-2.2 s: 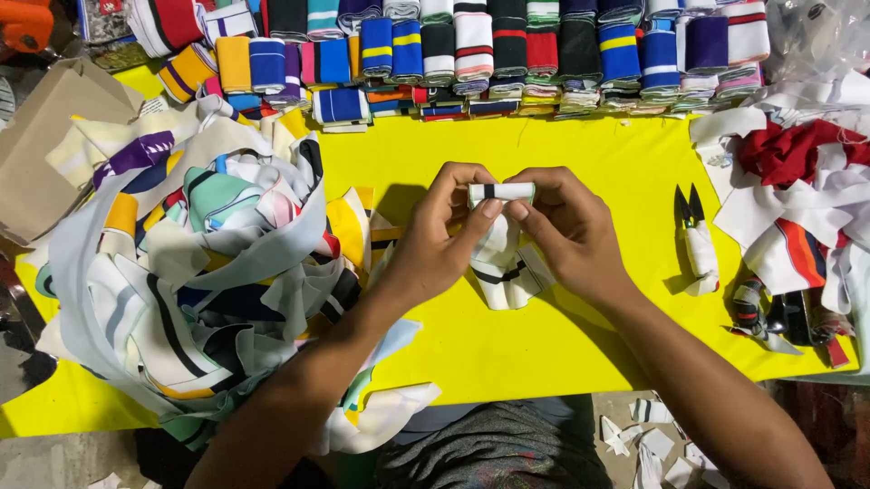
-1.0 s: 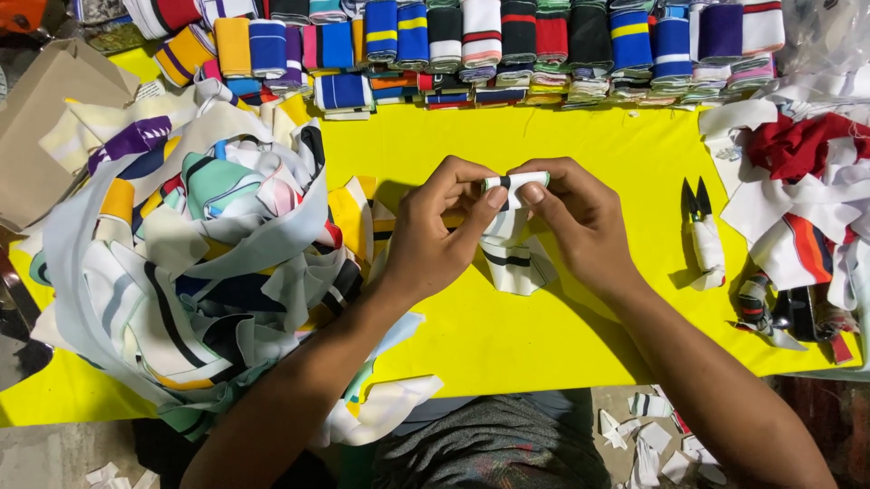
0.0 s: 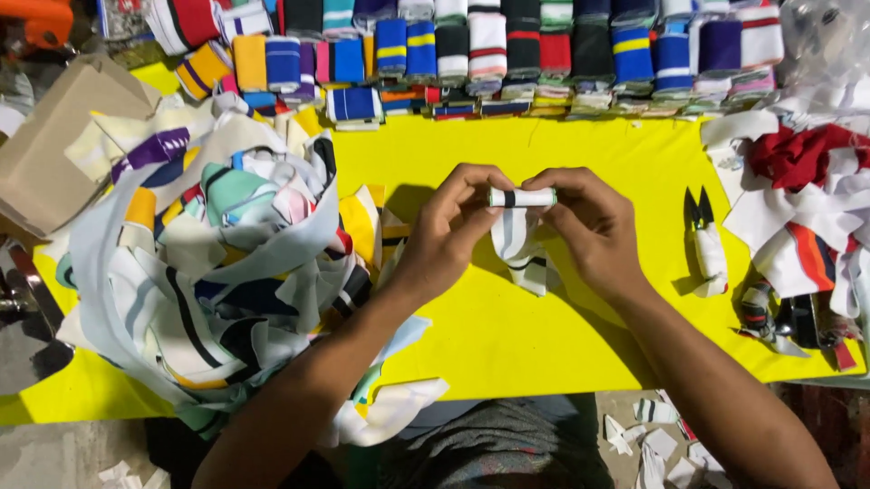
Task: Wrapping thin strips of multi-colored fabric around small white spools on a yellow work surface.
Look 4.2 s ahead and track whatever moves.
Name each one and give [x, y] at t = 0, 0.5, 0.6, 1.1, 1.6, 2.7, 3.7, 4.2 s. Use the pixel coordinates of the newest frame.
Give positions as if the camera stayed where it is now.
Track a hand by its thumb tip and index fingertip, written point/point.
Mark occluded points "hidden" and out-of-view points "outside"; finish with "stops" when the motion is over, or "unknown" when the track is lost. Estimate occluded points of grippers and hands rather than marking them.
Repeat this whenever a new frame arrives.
white fabric strip with black stripe: [519, 225] [513, 222] [508, 228] [516, 217] [509, 213] [511, 207] [506, 201] [506, 200]
left hand: [494, 204]/[507, 187] [502, 201]/[502, 186] [505, 202]/[500, 173] [502, 203]/[501, 194] [501, 204]/[492, 172] [493, 203]/[499, 173] stops
right hand: [543, 203]/[531, 183] [526, 205]/[515, 190] [525, 209]/[512, 194] [534, 194]/[524, 176] [522, 193]/[517, 171] stops

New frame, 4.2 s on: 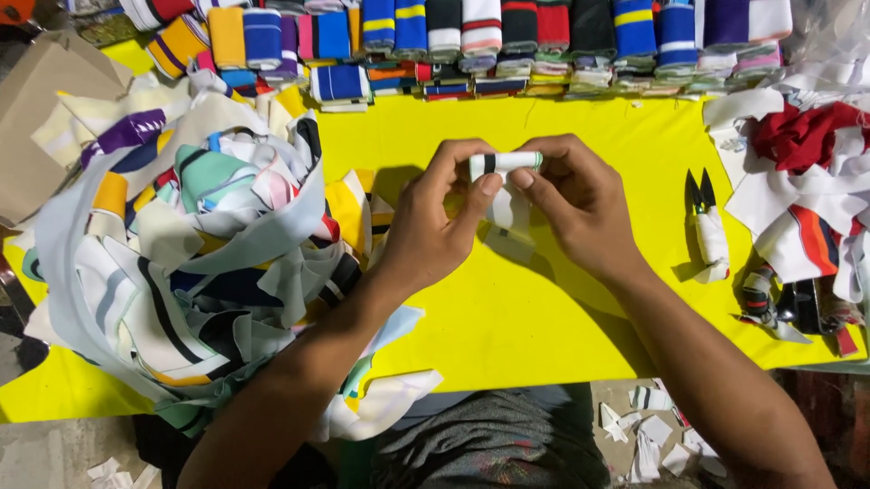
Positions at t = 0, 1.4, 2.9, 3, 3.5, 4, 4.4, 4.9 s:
left hand: [491, 182]/[496, 159] [486, 175]/[494, 159] [483, 173]/[484, 148] [487, 173]/[485, 145] [499, 183]/[500, 160] [491, 179]/[492, 164] [496, 190]/[489, 161] [459, 160]/[484, 134]
right hand: [521, 176]/[516, 157] [524, 174]/[502, 141] [530, 182]/[509, 170] [529, 187]/[510, 170] [521, 179]/[514, 160] [519, 180]/[508, 163] [523, 180]/[517, 155] [531, 177]/[524, 154]

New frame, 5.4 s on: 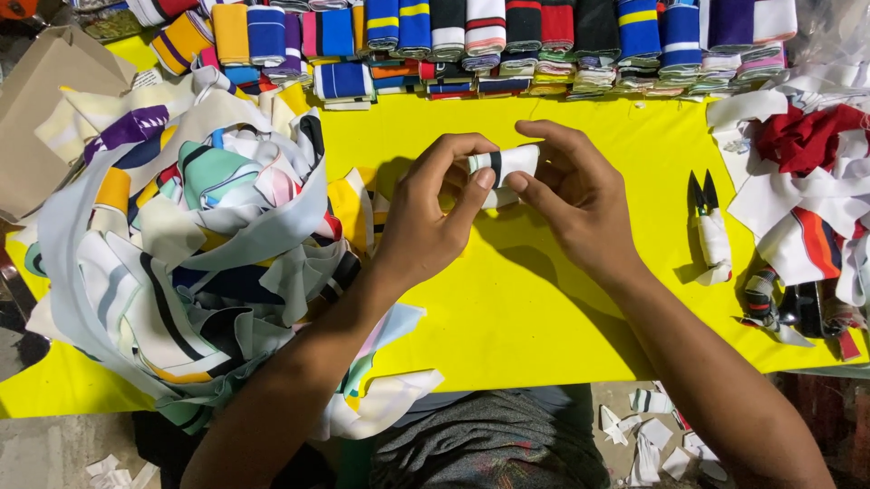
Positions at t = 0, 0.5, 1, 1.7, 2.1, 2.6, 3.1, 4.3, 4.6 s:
white fabric strip with black stripe: [504, 168] [499, 172] [500, 168] [496, 170] [464, 157] [330, 87] [337, 82] [346, 83] [346, 83]
yellow fabric strip with black stripe: [381, 220] [381, 220] [381, 220] [381, 220] [381, 220] [381, 220] [381, 220] [465, 242] [562, 215]
left hand: [490, 176]/[496, 148] [502, 194]/[496, 148] [492, 173]/[492, 153] [494, 173]/[489, 146] [454, 159]/[444, 119] [314, 119]/[306, 91] [339, 122]/[329, 74] [438, 252]/[444, 217] [460, 230]/[466, 213]
right hand: [514, 182]/[517, 130] [514, 182]/[504, 147] [510, 187]/[502, 153] [519, 180]/[513, 169] [495, 166]/[486, 155] [362, 104]/[347, 82] [371, 108]/[350, 80] [487, 247]/[493, 231] [647, 162]/[625, 155]

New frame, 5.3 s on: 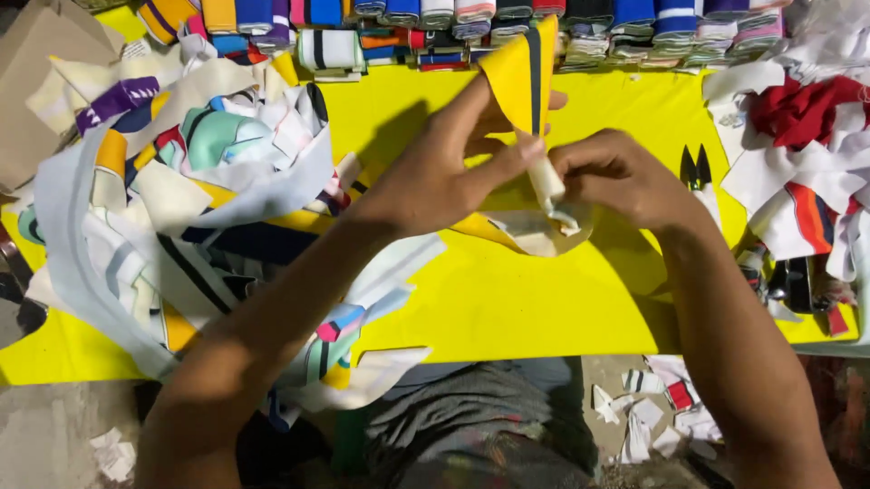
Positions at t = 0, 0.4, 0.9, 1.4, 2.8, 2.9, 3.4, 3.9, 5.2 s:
yellow fabric strip with black stripe: [536, 170] [506, 208] [505, 220] [560, 201] [530, 204] [530, 204] [520, 201] stops
left hand: [540, 149]/[547, 82] [497, 132]/[529, 114] [521, 167]/[529, 82] [495, 227]/[491, 189] [523, 174]/[515, 158] [512, 165]/[508, 156] [496, 147]/[496, 128] [496, 149]/[503, 114] [501, 167]/[503, 146]
right hand: [564, 190]/[552, 206] [532, 215]/[535, 227] [498, 183]/[518, 167] [681, 117]/[668, 112] [552, 159]/[531, 169] [557, 151]/[535, 164] [537, 147]/[514, 126] [557, 143]/[518, 130] [529, 163]/[524, 145]

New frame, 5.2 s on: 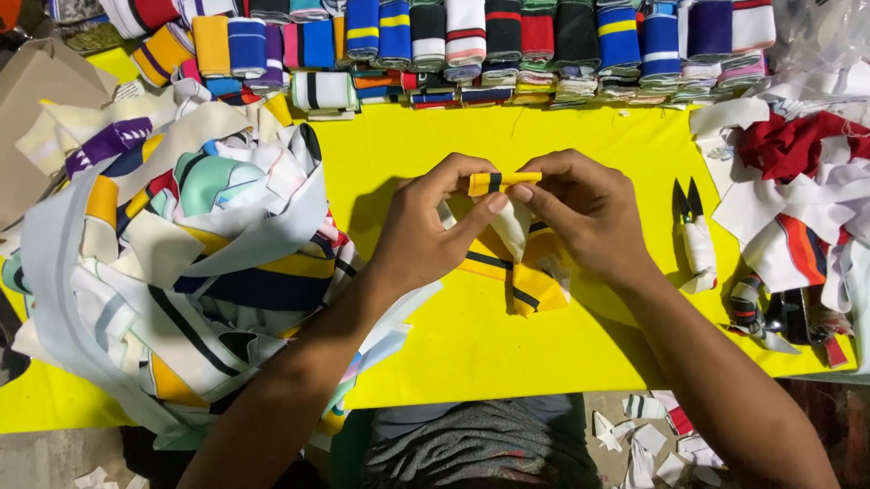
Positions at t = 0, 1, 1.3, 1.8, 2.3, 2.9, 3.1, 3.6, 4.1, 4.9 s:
left hand: [493, 200]/[494, 178] [464, 184]/[491, 173] [492, 193]/[497, 179] [503, 206]/[494, 151] [474, 169]/[480, 157] [469, 183]/[484, 162] [461, 183]/[488, 165] [484, 191]/[490, 160] [481, 193]/[486, 171] [483, 188]/[487, 172]
right hand: [521, 193]/[516, 175] [539, 184]/[522, 178] [541, 186]/[522, 180] [520, 194]/[516, 173] [509, 178]/[507, 158] [521, 183]/[515, 167] [528, 189]/[512, 175] [506, 193]/[505, 146] [507, 190]/[502, 165] [512, 191]/[503, 168]

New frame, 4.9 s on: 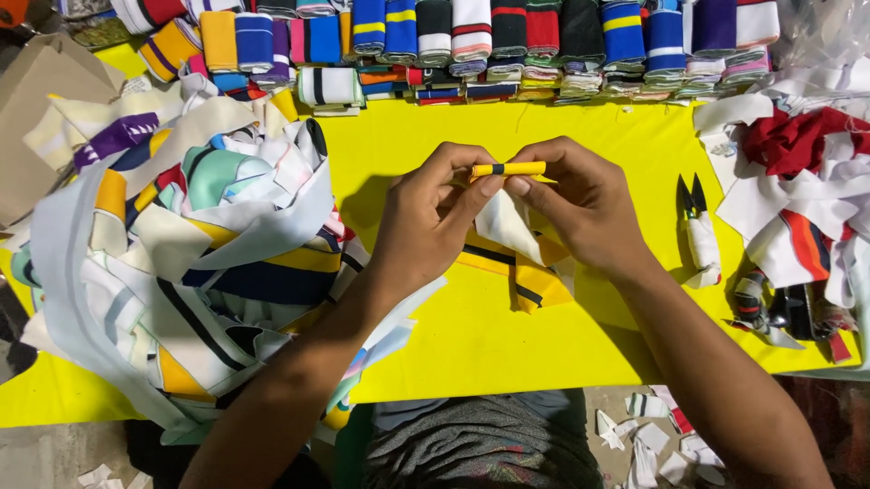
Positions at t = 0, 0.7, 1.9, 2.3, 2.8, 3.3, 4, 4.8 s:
right hand: [517, 186]/[509, 163] [525, 175]/[522, 153] [517, 178]/[508, 165] [516, 182]/[504, 170] [505, 204]/[490, 185] [517, 180]/[505, 163] [525, 173]/[520, 155] [525, 175]/[507, 159]

